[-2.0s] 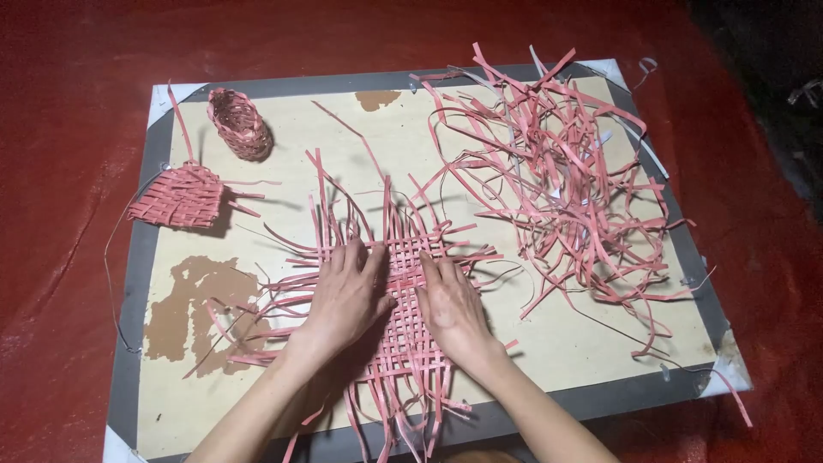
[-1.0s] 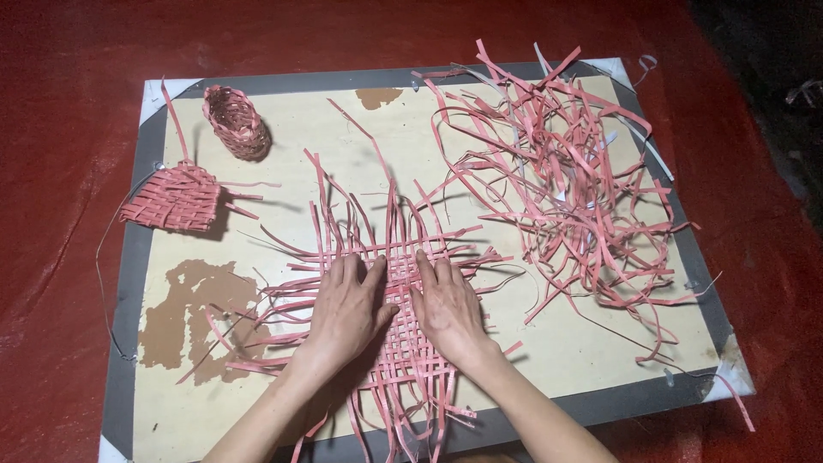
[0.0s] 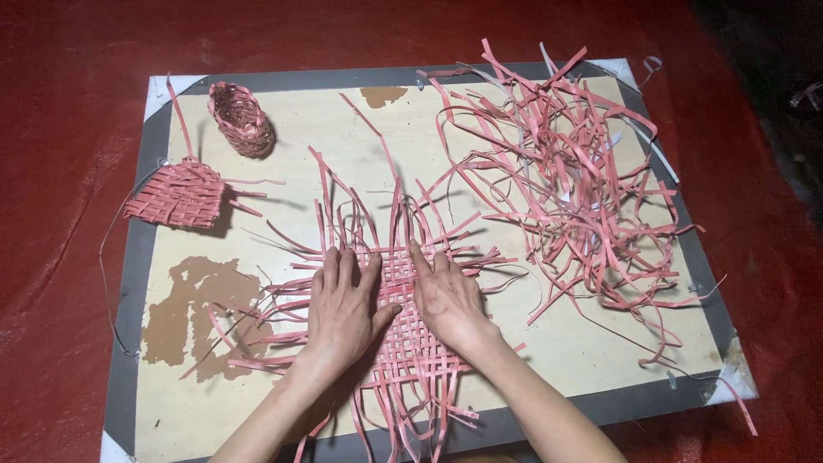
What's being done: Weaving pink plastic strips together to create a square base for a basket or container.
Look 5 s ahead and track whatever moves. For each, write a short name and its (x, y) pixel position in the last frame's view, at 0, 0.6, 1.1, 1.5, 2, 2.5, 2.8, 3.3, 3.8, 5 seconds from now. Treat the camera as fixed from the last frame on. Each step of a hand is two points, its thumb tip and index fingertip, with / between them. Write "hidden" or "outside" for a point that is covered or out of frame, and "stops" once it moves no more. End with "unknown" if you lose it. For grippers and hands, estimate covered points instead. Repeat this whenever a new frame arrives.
left hand: (401, 306)/(376, 259) (400, 305)/(376, 257) (401, 304)/(377, 256) (401, 305)/(377, 256) (404, 304)/(378, 256) (402, 305)/(378, 252) (437, 317)/(421, 259) (437, 312)/(416, 261) (437, 311)/(419, 263) (411, 269)/(441, 228)
right hand: (420, 285)/(412, 242) (421, 289)/(413, 248) (420, 289)/(414, 247) (420, 290)/(416, 250) (424, 292)/(418, 253) (510, 274)/(479, 247) (464, 306)/(449, 268) (447, 313)/(438, 270) (496, 298)/(474, 263) (449, 341)/(458, 297)

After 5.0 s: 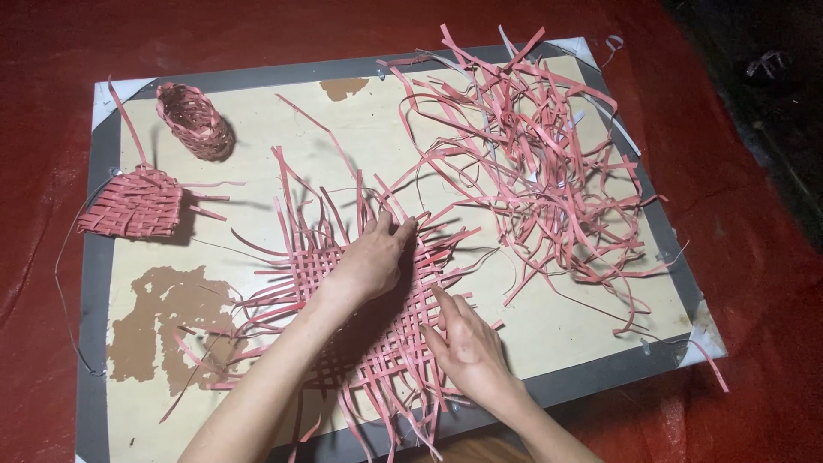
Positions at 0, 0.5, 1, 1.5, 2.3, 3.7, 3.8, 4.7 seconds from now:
left hand: (385, 260)/(412, 217) (425, 266)/(411, 215) (418, 288)/(410, 220) (419, 282)/(406, 220) (416, 284)/(415, 223) (436, 300)/(413, 223) (433, 297)/(412, 224) (352, 376)/(352, 302)
right hand: (426, 328)/(432, 284) (439, 318)/(444, 279) (437, 320)/(436, 278) (419, 323)/(427, 275) (419, 324)/(427, 274) (436, 344)/(427, 320) (438, 343)/(429, 319) (450, 332)/(439, 303)

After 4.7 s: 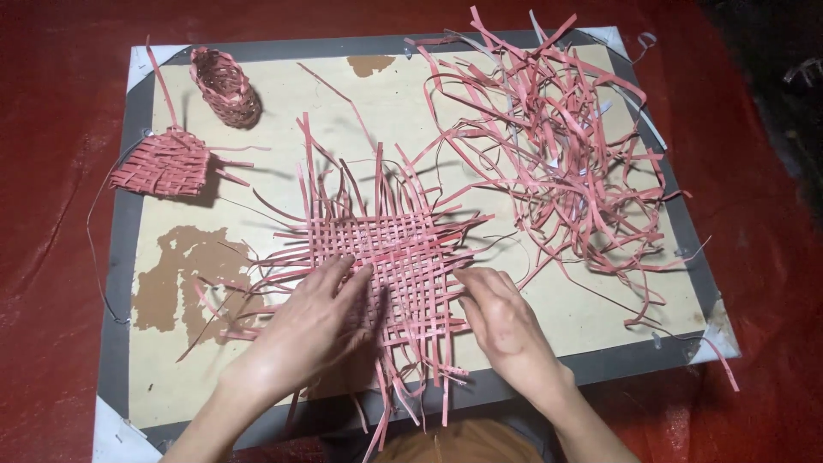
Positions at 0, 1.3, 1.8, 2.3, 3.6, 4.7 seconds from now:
woven pink strip base: (381, 280) (382, 269) (382, 269) (382, 269) (382, 269) (389, 254)
left hand: (365, 337)/(370, 267) (386, 341)/(394, 286) (364, 351)/(371, 294) (215, 346)/(219, 323) (336, 385)/(357, 352) (393, 244)/(377, 198)
right hand: (463, 301)/(454, 272) (499, 188)/(482, 153) (511, 162)/(509, 110) (520, 314)/(520, 313) (501, 225)/(504, 195) (478, 300)/(495, 255)

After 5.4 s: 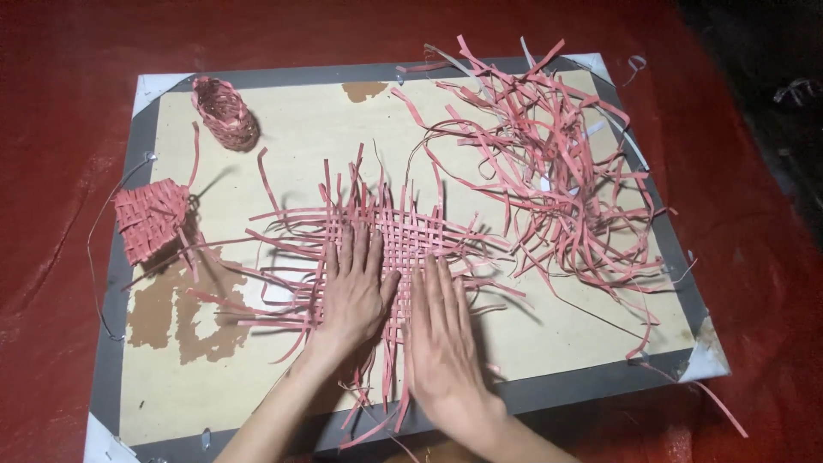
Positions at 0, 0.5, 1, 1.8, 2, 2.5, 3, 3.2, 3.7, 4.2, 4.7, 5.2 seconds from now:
left hand: (398, 269)/(379, 230) (414, 279)/(378, 227) (415, 278)/(378, 227) (414, 278)/(380, 226) (404, 279)/(379, 230) (393, 271)/(379, 228) (405, 277)/(379, 234) (340, 351)/(358, 283) (325, 282)/(332, 247) (371, 347)/(372, 311) (368, 342)/(371, 312) (353, 344)/(380, 303)
right hand: (409, 330)/(414, 270) (388, 314)/(415, 263) (389, 295)/(417, 243) (388, 280)/(418, 233) (388, 263)/(418, 219) (380, 260)/(407, 224) (427, 244)/(436, 212) (482, 265)/(482, 219) (432, 284)/(422, 249) (440, 358)/(429, 322) (442, 341)/(431, 313) (426, 336)/(423, 308)

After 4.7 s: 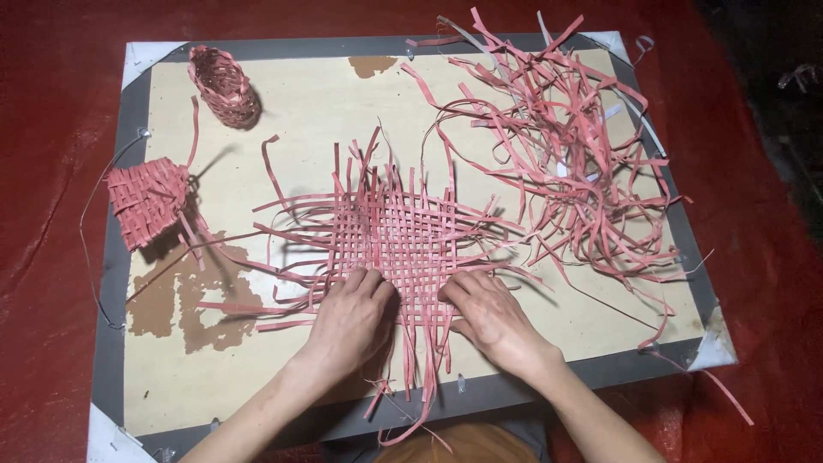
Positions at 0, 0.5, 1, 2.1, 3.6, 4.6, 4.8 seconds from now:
left hand: (381, 328)/(384, 298) (366, 330)/(394, 289) (341, 238)/(345, 210) (342, 244)/(358, 204) (351, 241)/(349, 197) stops
right hand: (457, 328)/(447, 299) (446, 324)/(442, 295) (416, 243)/(425, 205) (416, 244)/(418, 208) (397, 240)/(412, 190) (401, 196)/(401, 197) (401, 192)/(403, 199)

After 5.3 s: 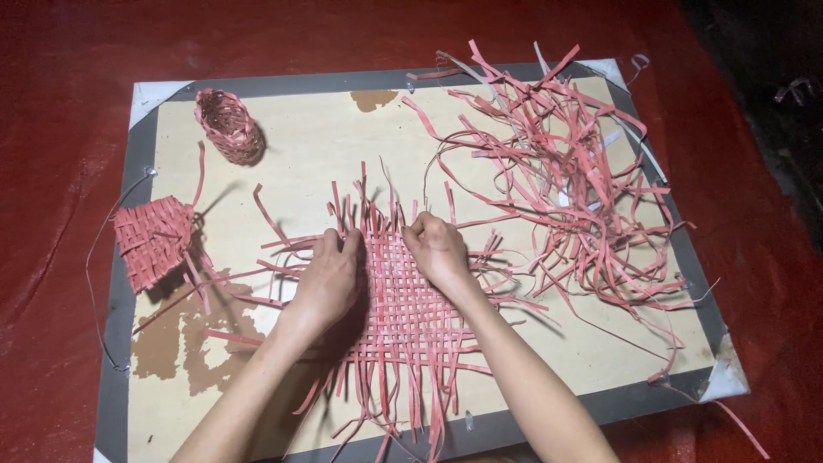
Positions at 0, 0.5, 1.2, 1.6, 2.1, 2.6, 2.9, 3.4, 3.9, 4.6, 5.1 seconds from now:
left hand: (353, 278)/(353, 235) (353, 277)/(352, 234) (410, 298)/(399, 244) (410, 298)/(396, 237) (408, 298)/(397, 237) (406, 298)/(399, 237) (396, 296)/(398, 237) (396, 292)/(399, 240) (411, 250)/(414, 242) (415, 231)/(421, 226) (417, 234)/(423, 236)
right hand: (404, 235)/(409, 244) (414, 263)/(414, 238) (465, 266)/(447, 236) (452, 270)/(445, 230) (450, 261)/(438, 235) (466, 255)/(455, 229) (467, 256)/(451, 232) (450, 251)/(441, 231) (449, 247)/(447, 232) (448, 249)/(439, 234) (447, 249)/(440, 237)

